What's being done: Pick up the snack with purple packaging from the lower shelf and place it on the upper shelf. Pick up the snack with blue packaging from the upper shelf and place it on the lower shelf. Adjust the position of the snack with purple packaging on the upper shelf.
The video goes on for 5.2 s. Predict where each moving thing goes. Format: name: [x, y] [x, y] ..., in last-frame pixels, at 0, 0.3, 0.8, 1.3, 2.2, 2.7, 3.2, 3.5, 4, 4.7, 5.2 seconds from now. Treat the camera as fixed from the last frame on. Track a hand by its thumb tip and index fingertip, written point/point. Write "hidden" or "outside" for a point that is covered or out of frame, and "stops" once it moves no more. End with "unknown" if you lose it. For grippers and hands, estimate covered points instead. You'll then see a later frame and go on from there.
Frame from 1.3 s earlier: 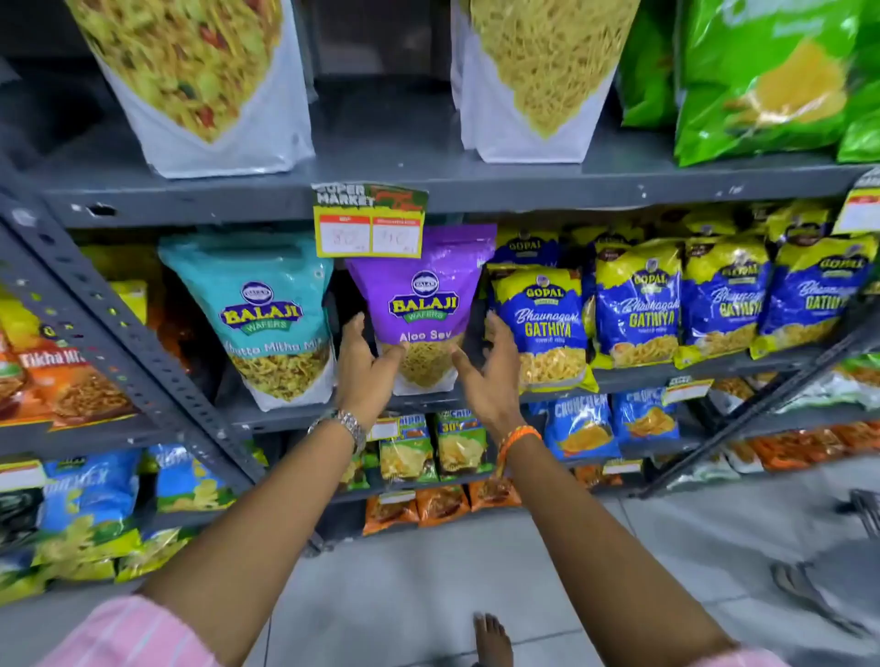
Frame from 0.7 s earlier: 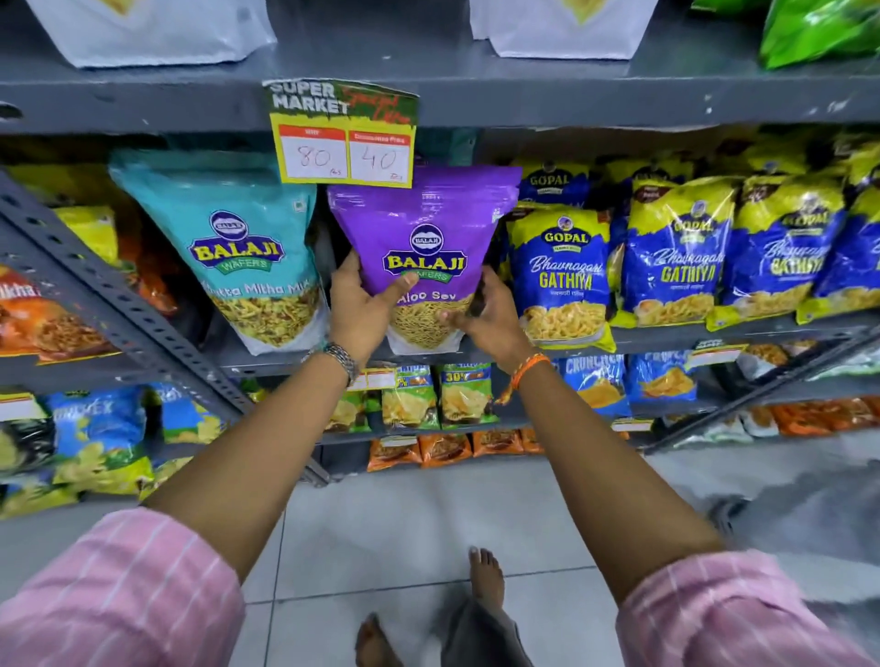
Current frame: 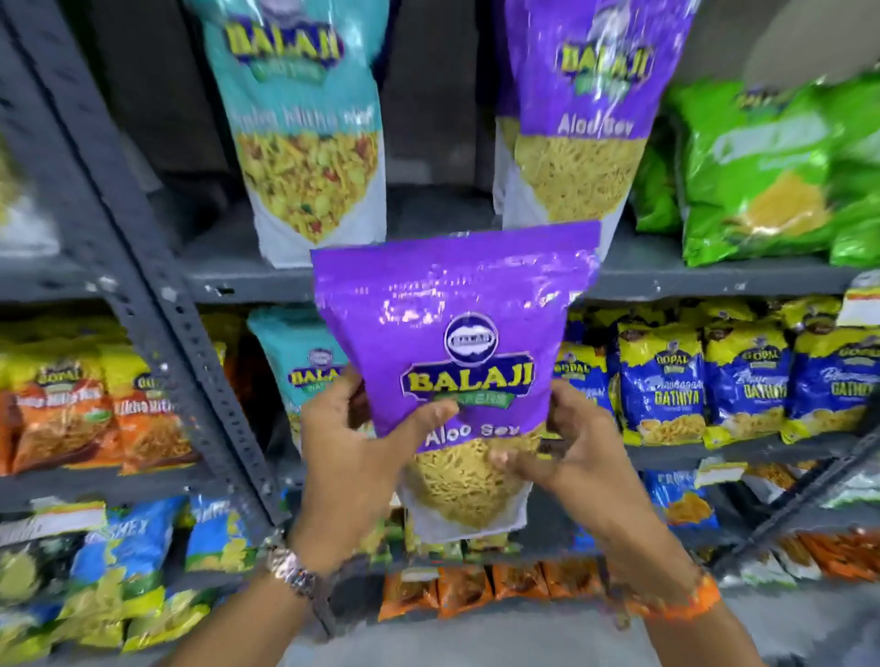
purple Balaji Aloo Sev pouch: [461, 382] [458, 141] [456, 115] stops
teal Balaji Khatta Mitha Mix pouch: [300, 117] [300, 117] [300, 117] [300, 117] [261, 110] [199, 133] [317, 375] [413, 433] [455, 391] stops
left hand: [450, 407]/[423, 367] [442, 111]/[402, 93] [446, 80]/[408, 70] [328, 75]/[293, 33] [272, 50]/[211, 43] [187, 52]/[120, 35] [308, 357]/[270, 298] [411, 441]/[377, 390] [454, 391]/[431, 361] [452, 401]/[415, 354] [411, 221]/[366, 177]
right hand: [491, 465]/[508, 402] [479, 239]/[510, 185] [462, 173]/[503, 150] [460, 174]/[515, 152] [294, 217]/[343, 178] [266, 236]/[259, 168] [351, 444]/[363, 357] [428, 485]/[443, 411] [465, 433]/[475, 387] [474, 426]/[502, 369] [489, 219]/[530, 184]

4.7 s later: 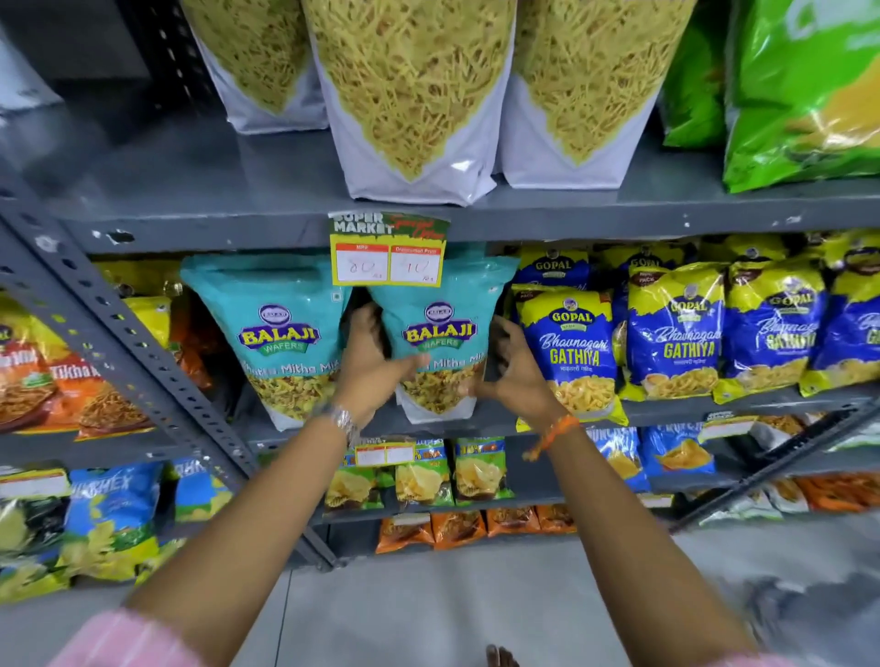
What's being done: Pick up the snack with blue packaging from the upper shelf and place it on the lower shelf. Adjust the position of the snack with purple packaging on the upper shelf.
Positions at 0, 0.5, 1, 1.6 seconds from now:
purple Balaji Aloo Sev pouch: [414, 62] [414, 62] [418, 48] [289, 43]
left hand: [429, 363]/[388, 308] [347, 133]/[276, 64] [345, 87]/[317, 35] [186, 96]/[146, 54]
right hand: [457, 389]/[491, 322] [458, 128]/[519, 70] [389, 90]/[442, 43] [244, 117]/[274, 53]

